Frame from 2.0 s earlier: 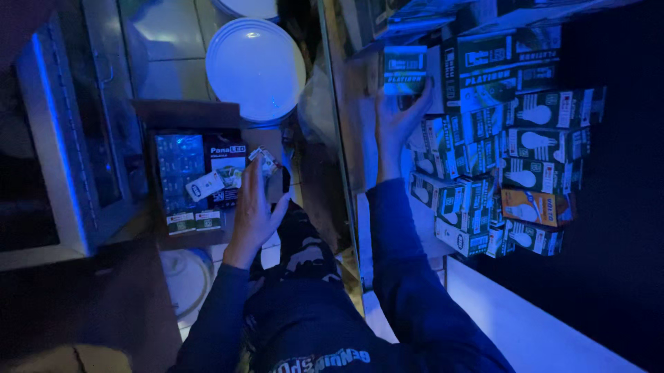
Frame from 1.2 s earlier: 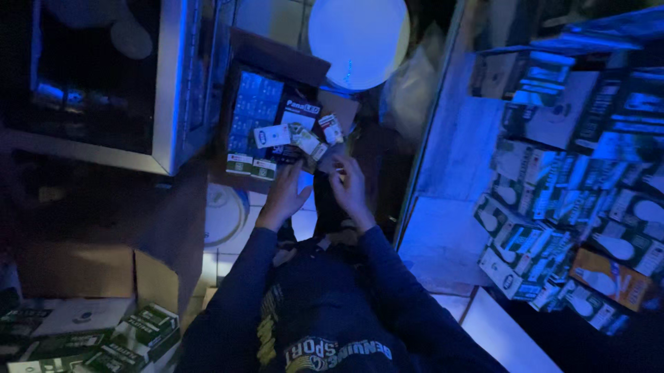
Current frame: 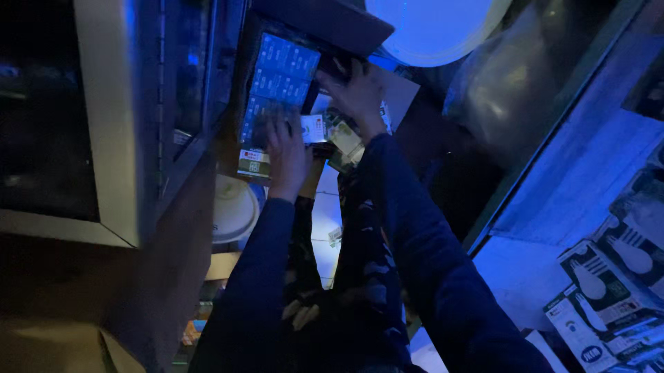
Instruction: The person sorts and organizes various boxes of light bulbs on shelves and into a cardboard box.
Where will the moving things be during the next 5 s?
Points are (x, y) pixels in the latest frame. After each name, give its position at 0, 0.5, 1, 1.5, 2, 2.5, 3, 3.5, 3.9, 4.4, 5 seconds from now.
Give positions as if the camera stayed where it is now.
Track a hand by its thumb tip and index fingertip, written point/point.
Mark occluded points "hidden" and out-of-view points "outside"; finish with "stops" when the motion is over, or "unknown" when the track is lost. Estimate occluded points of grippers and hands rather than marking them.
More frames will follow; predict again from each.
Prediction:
large purple PanaLED box: (334, 75) (331, 68) (334, 61) (349, 56) (397, 60) (440, 101) (428, 154) (474, 244) (579, 288) outside outside
small white box with bulb picture: (309, 128) (310, 130) (303, 133) (295, 131) (294, 126) (311, 127) (336, 108) stops
left hand: (310, 147)/(293, 107) (301, 139)/(295, 110) (292, 132)/(288, 114) (289, 144)/(280, 113) (286, 138)/(283, 108) (294, 130)/(297, 103) (382, 223)/(346, 142) (423, 275)/(411, 221) (496, 319)/(486, 258) outside outside
right hand: (319, 80)/(356, 57) (316, 75)/(347, 59) (317, 74)/(349, 60) (328, 77)/(363, 60) (388, 98)/(438, 85) (463, 160)/(512, 143) (444, 209)/(501, 177) (473, 329)/(565, 263) outside outside outside

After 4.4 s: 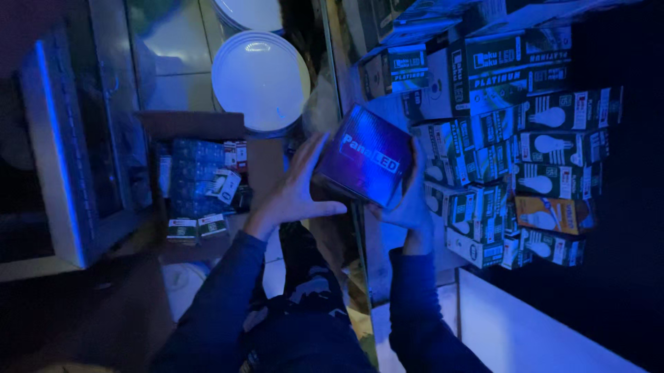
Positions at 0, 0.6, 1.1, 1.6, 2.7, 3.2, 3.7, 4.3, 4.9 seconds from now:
green and white Platinum LED box: (396, 70) (396, 70) (407, 80) (412, 147) (395, 159) (391, 154) (388, 140) stops
large purple PanaLED box: (363, 157) (380, 154) (348, 133) (354, 116) (405, 93) (405, 85) (409, 82) (405, 81) (401, 80)
left hand: (340, 210)/(320, 135) (364, 195)/(348, 108) (345, 167)/(307, 82) (353, 148)/(315, 60) (410, 123)/(378, 57) (411, 121)/(381, 58) (412, 124)/(382, 59) (409, 122)/(379, 56) (407, 116)/(364, 66)
right hand: (372, 207)/(425, 142) (429, 185)/(415, 110) (390, 99)/(421, 75) (394, 154)/(429, 140) (380, 168)/(416, 142) (379, 166)/(414, 140) (446, 122)/(499, 96) (448, 122)/(501, 76) (446, 118)/(495, 72)

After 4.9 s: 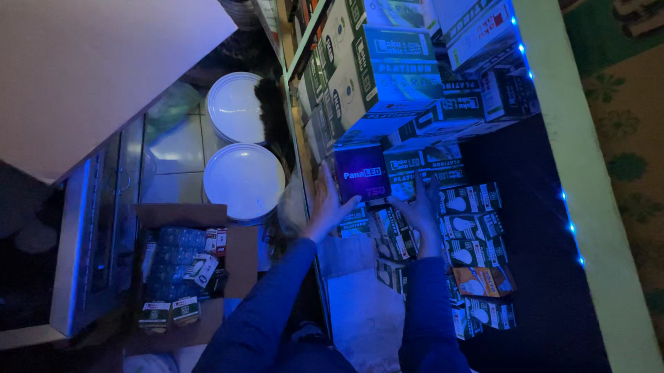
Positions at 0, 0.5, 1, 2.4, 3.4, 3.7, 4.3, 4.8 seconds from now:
small green and white bulb box: (155, 315) (155, 315) (155, 315) (155, 315) (155, 315) (155, 315) (157, 305) (173, 309)
small green and white bulb box: (186, 311) (186, 311) (186, 311) (186, 311) (186, 311) (186, 311) (181, 299) (218, 295)
left hand: (359, 199)/(326, 162) (353, 198)/(328, 172) (310, 227)/(301, 209) (164, 357)/(158, 352) (162, 336)/(125, 342) (165, 308)/(131, 308) (164, 307)/(138, 297) (183, 316)/(160, 299)
right hand: (389, 201)/(420, 171) (388, 202)/(417, 174) (351, 210)/(364, 186) (262, 333)/(263, 318) (223, 318)/(222, 296) (196, 309)/(190, 282) (189, 297)/(180, 283) (224, 308)/(227, 282)

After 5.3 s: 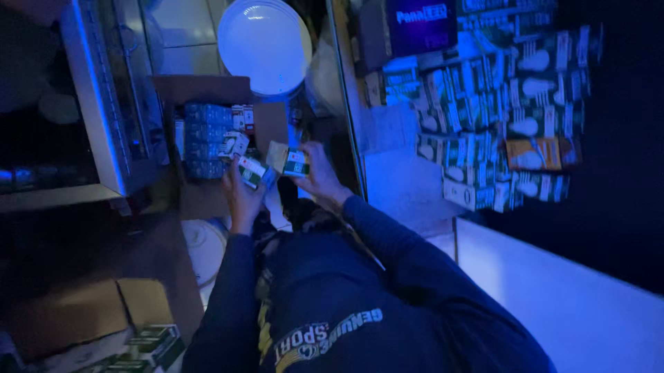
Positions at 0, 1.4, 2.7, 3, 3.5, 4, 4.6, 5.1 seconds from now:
green and white Platinum LED box: (394, 83) (394, 83) (399, 91) (399, 94) (396, 91) (413, 85) stops
small green and white bulb box: (252, 172) (360, 132) (380, 136) (375, 135) (367, 109) (379, 98) (380, 101) (380, 95)
small green and white bulb box: (289, 161) (385, 142) hidden hidden hidden (418, 118) stops
left hand: (265, 184)/(233, 160) (352, 146)/(360, 111) (381, 147)/(381, 110) (373, 146)/(374, 113) (362, 125)/(363, 90) (369, 115)/(375, 78) (371, 116)/(378, 79) (377, 111)/(371, 74)
right hand: (292, 177)/(299, 148) (387, 150)/(402, 124) (384, 106)/(426, 71) (396, 112)/(425, 69) (408, 105)/(413, 64) (409, 128)/(433, 98) (437, 96)/(467, 68) (419, 109)/(437, 90)

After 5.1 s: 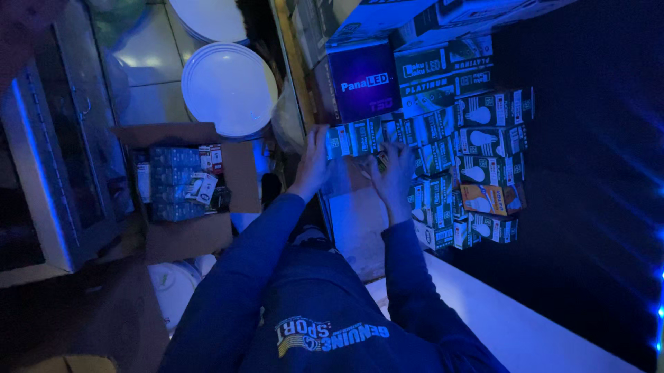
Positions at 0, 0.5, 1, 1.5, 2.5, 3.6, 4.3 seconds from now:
small green and white bulb box: (376, 164) (370, 165) (368, 166) (367, 169) (366, 169) (361, 162) (361, 162)
left hand: (333, 159)/(325, 126) (337, 158)/(307, 127) (334, 149)/(312, 126) (336, 149)/(315, 126) (337, 157)/(313, 129) (320, 172)/(296, 143) (229, 215)/(214, 202)
right hand: (372, 158)/(386, 141) (365, 172)/(382, 145) (366, 177)/(385, 145) (363, 183)/(376, 155) (353, 177)/(370, 159) (360, 185)/(371, 174) (298, 229)/(297, 209)

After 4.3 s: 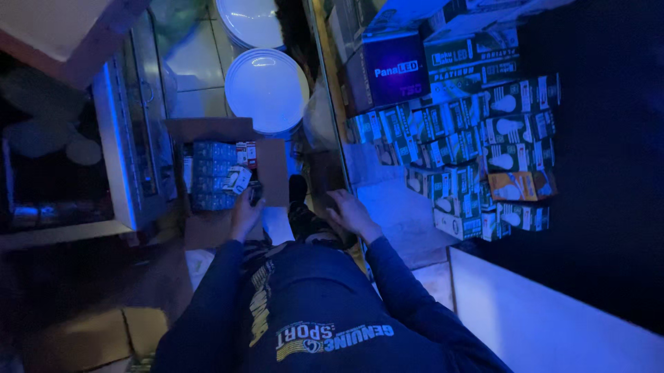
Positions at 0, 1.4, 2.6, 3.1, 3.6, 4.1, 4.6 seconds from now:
small white box with bulb picture: (237, 180) (237, 176) (288, 180) (291, 181) (291, 181) hidden hidden
blue shrink-wrapped pack of bulb boxes: (213, 175) (216, 167) (264, 178) (268, 174) (274, 170) (276, 137) (328, 114)
open brown cardboard carton: (225, 180) (227, 170) (275, 182) (277, 180) (282, 177) (292, 193) (292, 193)
left hand: (266, 197)/(253, 184) (211, 217)/(206, 215) (277, 210)/(276, 204) (274, 180)/(261, 169) (283, 169)/(250, 156) (285, 162)/(248, 133) (316, 146)/(300, 84)
right hand: (330, 211)/(330, 192) (274, 185)/(277, 181) (305, 212)/(314, 198) (302, 200)/(306, 193) (299, 202)/(301, 194) (304, 184)/(309, 172) (358, 158)/(378, 136)

